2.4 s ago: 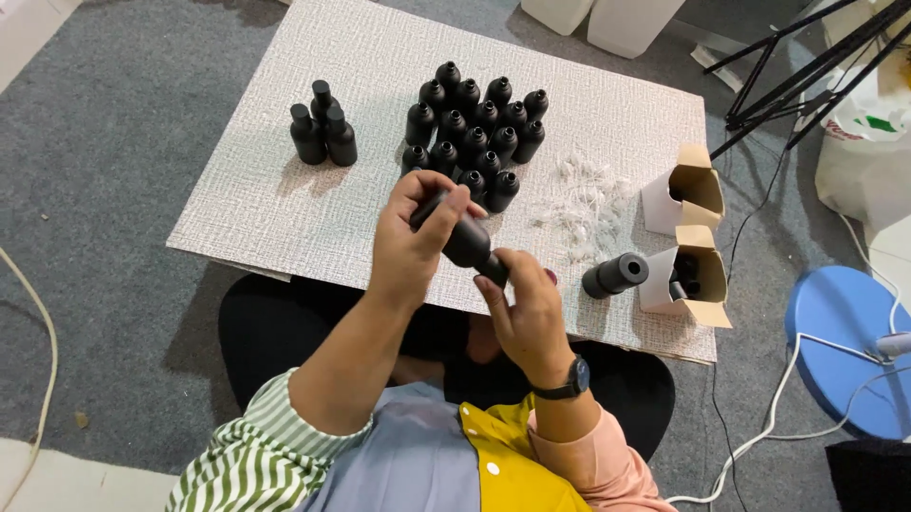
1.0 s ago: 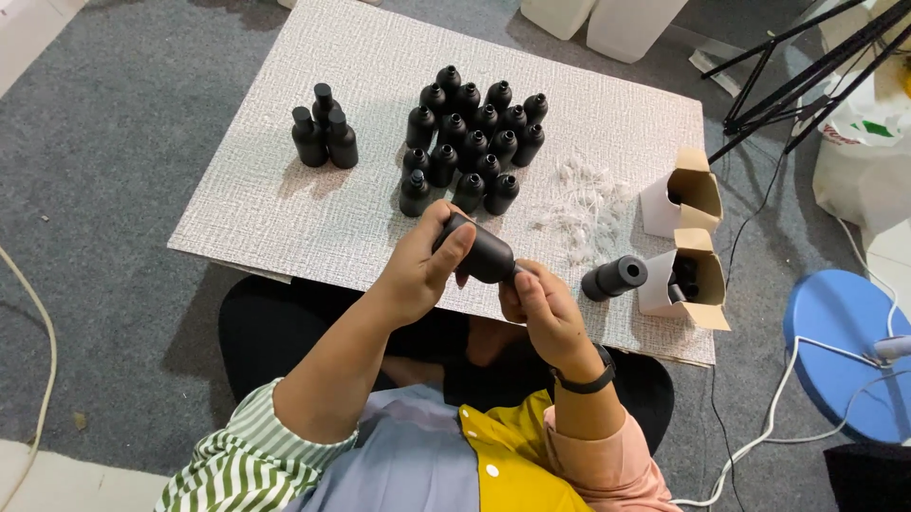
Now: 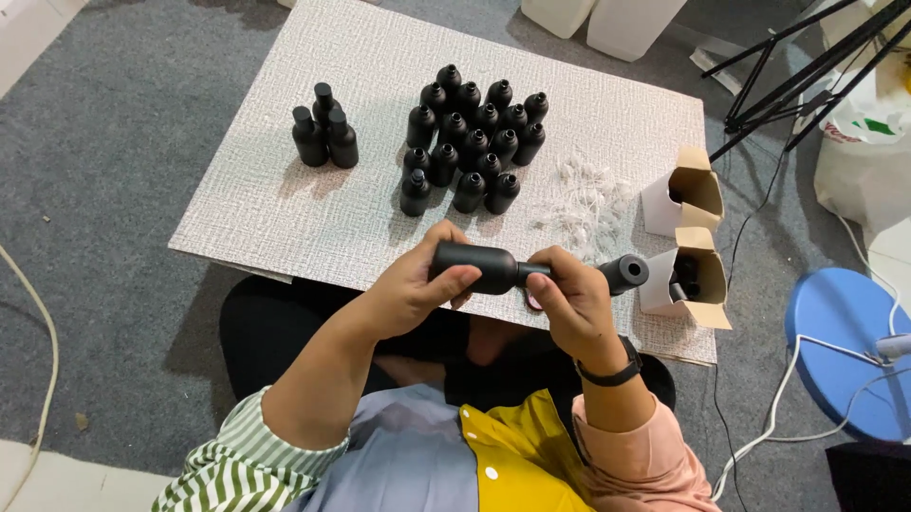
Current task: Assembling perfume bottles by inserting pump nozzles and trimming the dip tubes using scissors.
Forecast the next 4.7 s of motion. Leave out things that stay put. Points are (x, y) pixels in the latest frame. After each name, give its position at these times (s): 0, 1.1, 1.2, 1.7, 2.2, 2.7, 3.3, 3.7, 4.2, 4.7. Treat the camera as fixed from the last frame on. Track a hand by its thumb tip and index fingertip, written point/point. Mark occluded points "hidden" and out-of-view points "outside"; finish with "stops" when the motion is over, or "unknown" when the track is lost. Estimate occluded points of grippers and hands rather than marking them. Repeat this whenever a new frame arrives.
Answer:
capped black perfume bottle: (484, 269) (495, 274) (491, 269) (497, 280) (504, 292) (492, 292) (494, 283) (481, 260) (503, 256) (487, 286)
left hand: (471, 267)/(467, 260) (491, 292)/(479, 257) (489, 288)/(478, 253) (476, 272)/(497, 281) (484, 283)/(501, 299) (491, 285)/(498, 302) (507, 305)/(497, 287) (492, 283)/(463, 257) (463, 227)/(478, 220) (503, 223)/(517, 226)
right hand: (528, 275)/(517, 282) (550, 240)/(533, 273) (544, 238)/(529, 265) (525, 234)/(532, 231) (533, 235)/(539, 231) (526, 235)/(521, 254) (517, 229)/(516, 263) (519, 225)/(502, 234) (512, 270)/(497, 245) (507, 298)/(481, 268)

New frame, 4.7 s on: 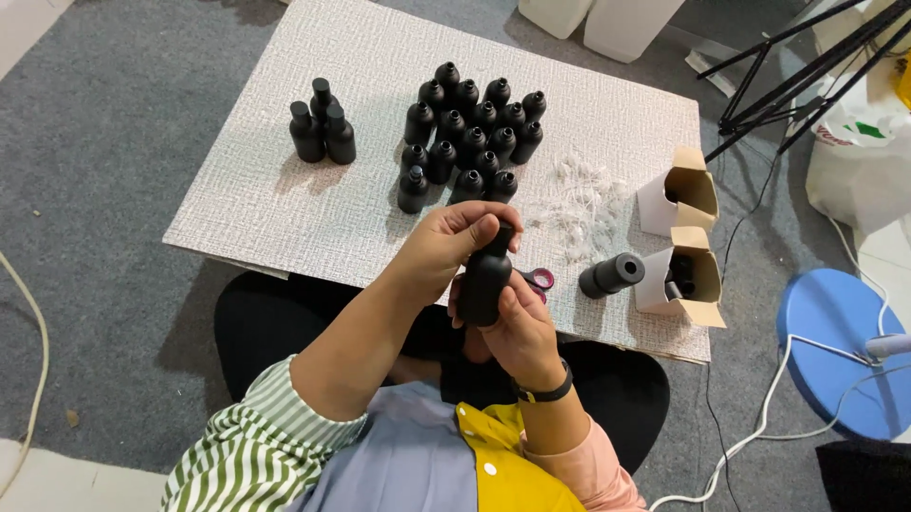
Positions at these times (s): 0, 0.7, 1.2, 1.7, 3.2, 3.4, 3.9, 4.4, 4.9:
capped black perfume bottle: (487, 279) (493, 274) (499, 270) (504, 278) (509, 242) (510, 241) (511, 243) (505, 237) (509, 244)
left hand: (503, 216)/(517, 219) (490, 220)/(510, 216) (504, 214)/(525, 216) (484, 212)/(517, 224) (495, 243)/(498, 209) (500, 253)/(498, 210) (498, 259)/(497, 220) (495, 253)/(493, 223) (487, 257)/(494, 225)
right hand: (506, 291)/(481, 261) (528, 285)/(480, 266) (524, 280)/(482, 269) (527, 273)/(495, 299) (500, 278)/(537, 245) (504, 277)/(529, 250) (499, 283)/(538, 245) (504, 281)/(523, 254) (493, 286)/(533, 246)

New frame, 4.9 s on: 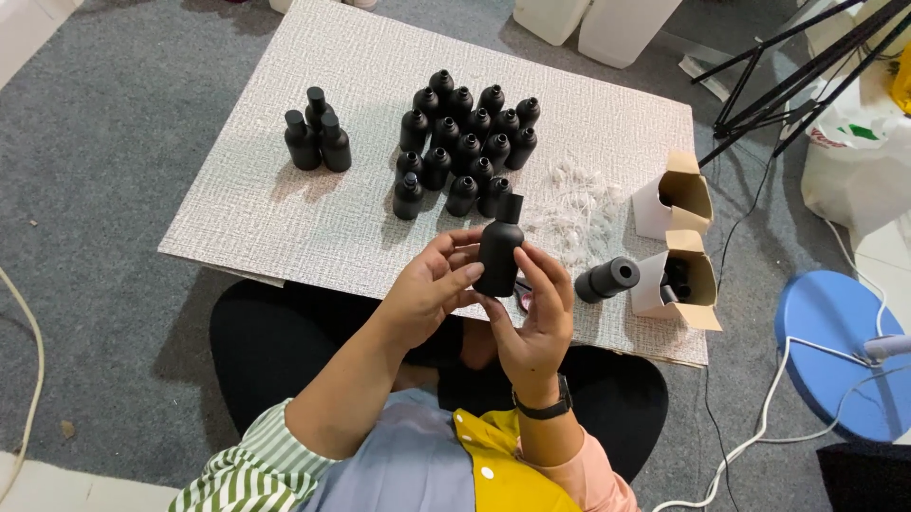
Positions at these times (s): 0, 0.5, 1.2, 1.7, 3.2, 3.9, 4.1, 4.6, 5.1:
capped black perfume bottle: (500, 252) (488, 257) (471, 257) (428, 260) (321, 176) (316, 162) stops
left hand: (479, 265)/(485, 232) (477, 271)/(489, 244) (468, 275)/(463, 247) (444, 282)/(425, 244) (337, 191)/(305, 167) (337, 178)/(296, 170) (338, 182)/(296, 171) (322, 182)/(296, 171) (312, 185)/(291, 177)
right hand: (484, 294)/(523, 254) (501, 283)/(514, 241) (483, 269)/(486, 242) (470, 258)/(475, 239) (446, 276)/(467, 242) (446, 275)/(467, 243) (448, 273)/(468, 244) (525, 246)/(524, 233) (535, 232)/(541, 220)

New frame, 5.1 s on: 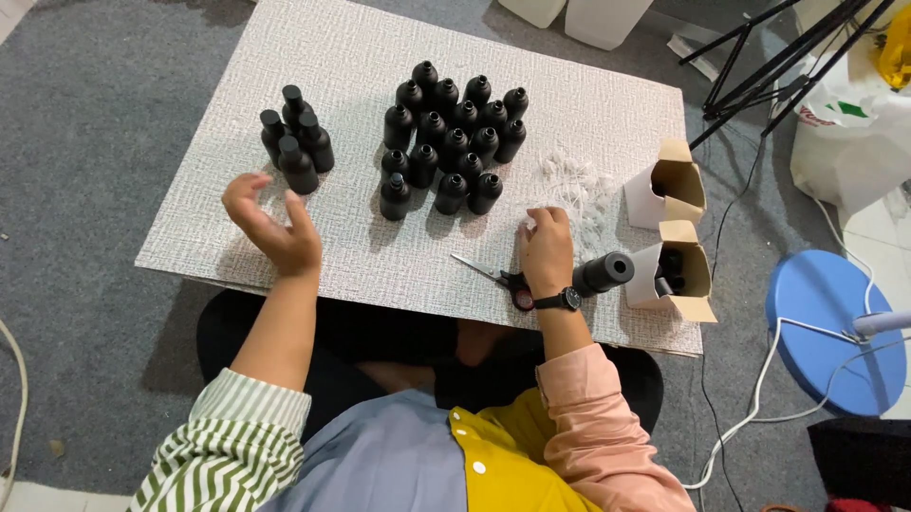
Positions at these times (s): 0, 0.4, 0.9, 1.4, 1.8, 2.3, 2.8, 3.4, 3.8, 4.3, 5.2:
clear pump nozzle with dip tube: hidden (533, 227) (530, 237) (536, 235) (547, 228) (565, 229) (605, 217) (654, 219) (547, 247) (455, 227) (410, 217)
left hand: (289, 190)/(266, 182) (463, 252)/(468, 245) (504, 241)/(519, 221) (536, 245)/(540, 195) (525, 221)/(540, 185) (528, 221)/(545, 185) (520, 235)/(539, 184) (547, 237)/(550, 177) (526, 209)/(540, 211) (467, 225)/(466, 223) (420, 230)/(432, 224)
right hand: (524, 226)/(530, 214) (526, 229)/(531, 219) (530, 241)/(538, 231) (539, 242)/(546, 228) (548, 240)/(558, 227) (570, 236)/(573, 225) (619, 221)/(616, 215) (682, 223)/(678, 217) (545, 271)/(552, 258) (508, 278)/(514, 262) (518, 288)/(524, 280)

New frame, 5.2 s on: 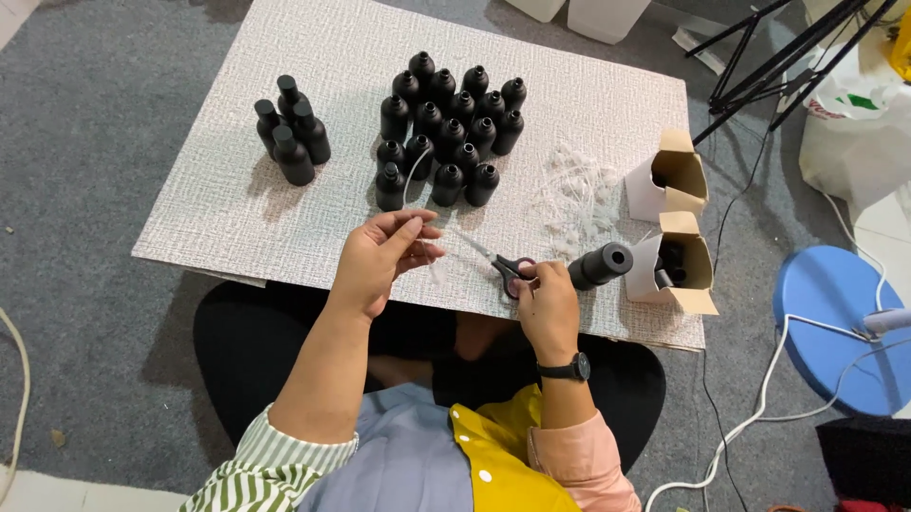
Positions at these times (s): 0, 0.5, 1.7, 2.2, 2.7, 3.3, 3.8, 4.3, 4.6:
black and pink scissors: (503, 266) (583, 222) (505, 259) (488, 261) (485, 269) (492, 251) (481, 226) (484, 248) (481, 251)
clear pump nozzle with dip tube: (407, 208) (434, 225) (440, 284) (445, 276) (432, 278) (431, 248) (444, 215) (464, 221) (466, 222)
left hand: (417, 221)/(430, 215) (442, 226)/(445, 226) (447, 289)/(456, 272) (456, 267)/(455, 258) (438, 262)/(441, 256) (428, 240)/(430, 231) (446, 225)/(444, 210) (466, 226)/(461, 211) (469, 228)/(467, 213)
right hand: (519, 282)/(524, 274) (535, 229)/(553, 225) (456, 275)/(483, 264) (444, 279)/(472, 270) (431, 286)/(459, 275) (443, 271)/(464, 262) (454, 263)/(464, 240) (461, 284)/(482, 268) (462, 288)/(482, 272)

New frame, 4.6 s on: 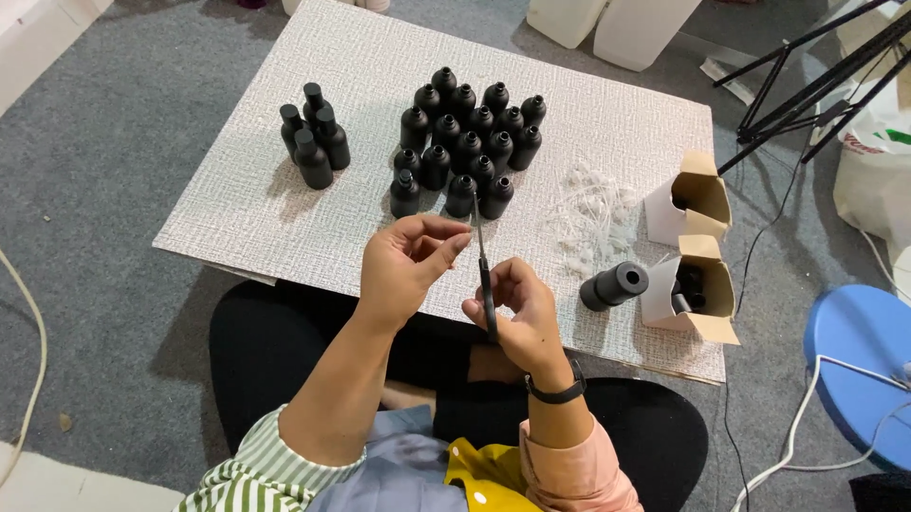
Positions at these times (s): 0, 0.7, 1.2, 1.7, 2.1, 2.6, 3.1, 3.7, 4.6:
black and pink scissors: (483, 266) (482, 268) (483, 266) (485, 266) (487, 266) (479, 264) (487, 259) (525, 252) (525, 252)
clear pump nozzle with dip tube: (467, 235) (470, 240) (470, 239) (471, 238) (476, 241) (470, 242) (480, 237) (508, 237) (509, 237)
left hand: (470, 241)/(469, 226) (477, 246)/(472, 231) (473, 246)/(470, 237) (473, 245)/(472, 238) (480, 248)/(478, 241) (473, 245)/(469, 242) (485, 241)/(481, 236) (525, 236)/(523, 233) (528, 238)/(523, 237)
right hand: (459, 302)/(483, 288) (459, 302)/(486, 292) (465, 299)/(491, 293) (464, 296)/(490, 295) (465, 294)/(491, 295) (458, 287)/(483, 297) (464, 278)/(484, 294) (505, 267)/(520, 289) (506, 266)/(520, 291)

